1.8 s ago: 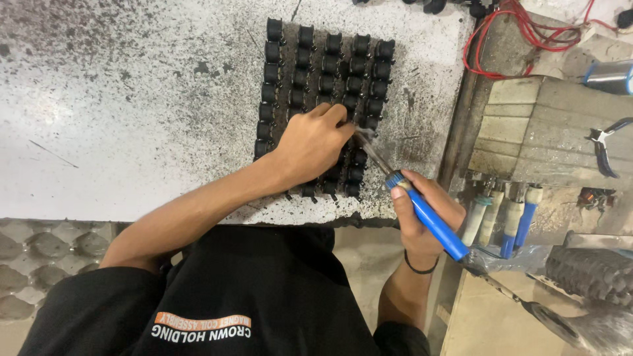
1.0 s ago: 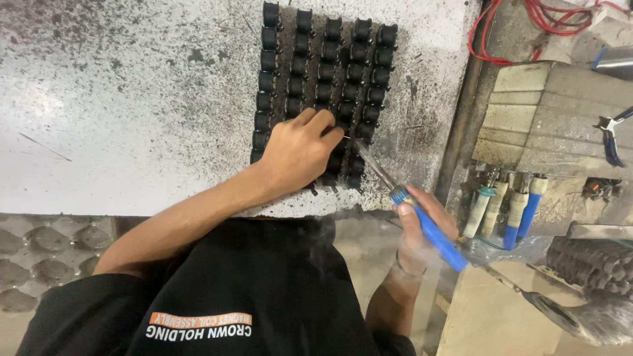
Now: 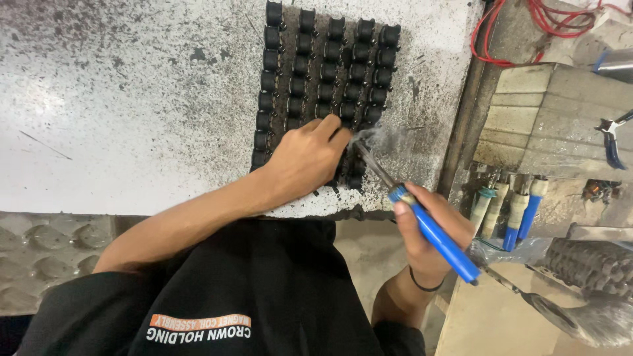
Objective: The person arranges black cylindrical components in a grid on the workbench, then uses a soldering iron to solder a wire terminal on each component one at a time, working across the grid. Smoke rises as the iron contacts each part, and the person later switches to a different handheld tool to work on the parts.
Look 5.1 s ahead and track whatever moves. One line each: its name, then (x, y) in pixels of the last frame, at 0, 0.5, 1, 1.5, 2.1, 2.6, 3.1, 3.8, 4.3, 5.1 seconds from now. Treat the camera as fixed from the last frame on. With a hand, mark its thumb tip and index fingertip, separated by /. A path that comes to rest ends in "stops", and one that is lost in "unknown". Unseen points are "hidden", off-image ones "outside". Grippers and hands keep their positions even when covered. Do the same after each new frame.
blue-handled soldering iron: (413, 208) (404, 229) (389, 231) (400, 248) (384, 249) (387, 263) (384, 265) (377, 269) (365, 268) (375, 256)
thin solder wire: (350, 137) (343, 155) (351, 158) (338, 167) (346, 172) (331, 180) (333, 189) (318, 184) (313, 192) (317, 173)
left hand: (329, 153)/(342, 138) (321, 168)/(337, 151) (330, 173)/(343, 159) (312, 177)/(333, 161) (326, 187)/(340, 171) (306, 189)/(328, 172) (315, 204)/(328, 190) (286, 196)/(310, 175) (294, 206)/(309, 192) (294, 188)/(314, 169)
right hand: (400, 204)/(414, 184) (398, 230)/(407, 211) (379, 223)/(392, 205) (395, 248)/(405, 228) (374, 244)/(387, 226) (384, 266)/(394, 247) (379, 264)/(390, 247) (376, 270)/(384, 252) (359, 266)/(369, 249) (370, 260)/(379, 241)

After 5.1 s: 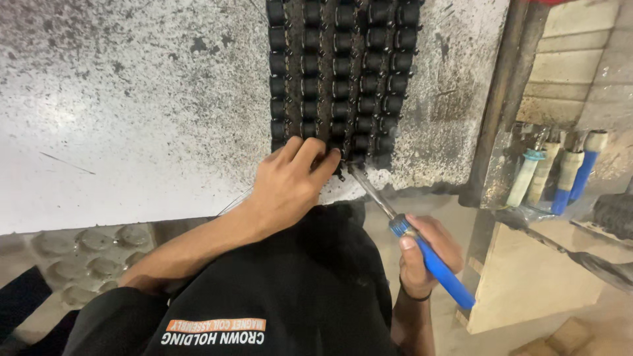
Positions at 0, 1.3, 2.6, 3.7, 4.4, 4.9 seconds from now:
blue-handled soldering iron: (410, 235) (415, 213) (418, 192) (433, 178) (409, 173) (454, 169)
thin solder wire: (340, 155) (344, 142) (347, 120) (323, 47) (345, 88) (330, 42)
left hand: (317, 174)/(336, 152) (325, 156)/(334, 138) (323, 135)/(341, 111) (298, 62)/(309, 57) (329, 114)/(343, 98) outside
right hand: (405, 240)/(414, 219) (410, 215)/(420, 194) (413, 195)/(422, 171) (433, 184)/(438, 160) (394, 166)/(409, 144) (456, 168)/(458, 150)

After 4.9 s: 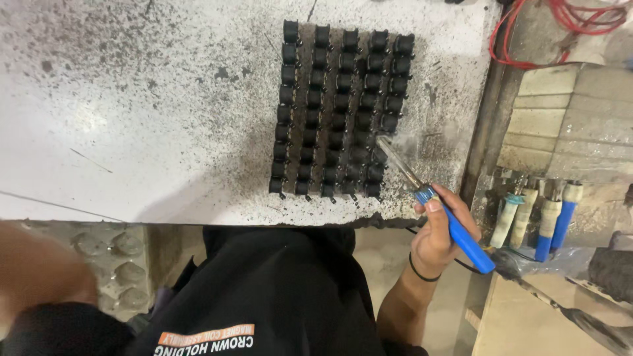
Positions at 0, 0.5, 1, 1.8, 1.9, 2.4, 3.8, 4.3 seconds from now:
blue-handled soldering iron: (434, 204) (415, 179) (414, 176) (428, 162) (427, 159) (419, 154) (424, 125) (423, 126)
thin solder wire: (329, 84) (309, 24) (346, 105) (346, 64) (346, 81) (350, 91) (355, 66) (353, 67)
left hand: (53, 54)/(65, 27) (297, 41)/(322, 40) (334, 109)/(339, 104) (323, 87)/(331, 73) (326, 87)/(337, 74) (334, 99)/(340, 91) (335, 84)/(343, 73) (332, 83)/(339, 73)
right hand: (435, 202)/(439, 187) (413, 181)/(421, 161) (413, 180)/(420, 160) (430, 159)/(435, 143) (426, 158)/(432, 142) (414, 152)/(424, 136) (415, 122)/(425, 103) (412, 120)/(423, 104)

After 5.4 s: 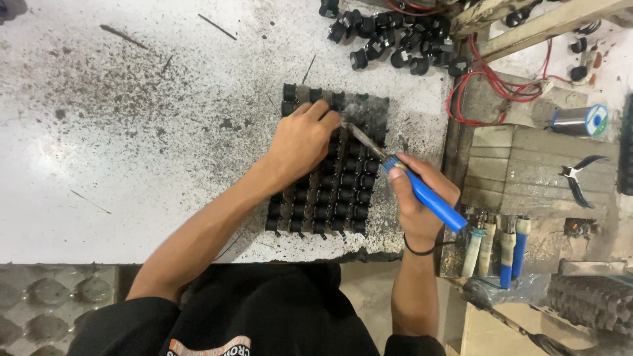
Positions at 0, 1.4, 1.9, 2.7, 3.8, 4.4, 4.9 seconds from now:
blue-handled soldering iron: (405, 175) (402, 155) (388, 165) (381, 148) (378, 170) (384, 192) (373, 190)
thin solder wire: (341, 121) (348, 107) (308, 89) (325, 103) (325, 120) (313, 132) (322, 138)
left hand: (324, 132)/(335, 122) (328, 119)/(338, 109) (293, 97)/(305, 87) (314, 114)/(318, 103) (312, 132)/(317, 123) (297, 144)/(307, 129) (311, 152)/(314, 143)
right hand: (396, 169)/(404, 156) (392, 148)/(398, 134) (387, 161)/(391, 147) (371, 141)/(377, 126) (369, 164)/(375, 150) (383, 190)/(387, 176) (364, 183)/(372, 168)

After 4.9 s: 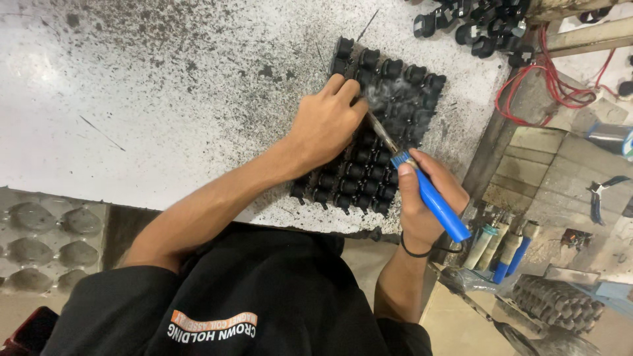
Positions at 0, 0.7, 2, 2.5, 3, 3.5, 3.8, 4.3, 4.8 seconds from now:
blue-handled soldering iron: (413, 173) (409, 195) (402, 213) (409, 211) (392, 233) (390, 230) (385, 230) (388, 254) (380, 253)
thin solder wire: (365, 106) (354, 119) (349, 141) (348, 139) (340, 161) (342, 160) (346, 156) (332, 176) (337, 173)
left hand: (350, 120)/(355, 110) (335, 127)/(346, 114) (334, 152)/(340, 142) (334, 155)/(340, 143) (319, 171)/(334, 155) (325, 175)/(334, 164) (330, 172)/(341, 159) (312, 190)/(327, 170) (323, 191)/(334, 178)
right hand: (406, 165)/(417, 150) (408, 195)/(415, 180) (399, 211)/(407, 193) (401, 203)/(413, 189) (391, 234)/(399, 216) (384, 226)/(397, 210) (376, 228)/(391, 212) (386, 255)/(396, 237) (368, 248)/(383, 232)

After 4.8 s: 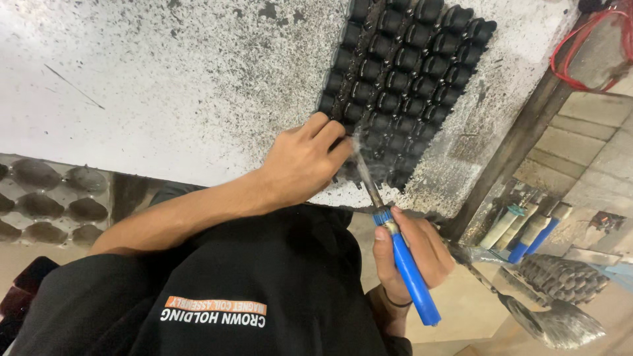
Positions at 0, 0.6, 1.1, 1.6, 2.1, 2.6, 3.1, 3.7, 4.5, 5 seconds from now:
blue-handled soldering iron: (394, 232) (391, 249) (377, 250) (383, 257) (376, 262) (372, 262) (398, 257) (355, 258) (372, 244) (350, 249)
thin solder wire: (349, 139) (335, 157) (341, 158) (333, 175) (331, 178) (333, 177) (295, 150) (303, 172) (316, 154) (320, 156)
left hand: (332, 159)/(346, 145) (312, 169)/(331, 151) (324, 178)/(336, 162) (302, 184)/(324, 168) (313, 190)/(325, 176) (315, 196)/(326, 180) (275, 165)/(290, 153) (289, 183)/(297, 174) (291, 166)/(310, 147) (300, 173)/(312, 156)
right hand: (380, 227)/(399, 209) (390, 250)/(401, 232) (369, 244)/(385, 230) (381, 259)/(394, 242) (371, 261)/(385, 247) (364, 257)/(377, 245) (399, 261)/(410, 244) (351, 259)/(365, 242) (371, 248)/(384, 231) (343, 241)/(360, 227)

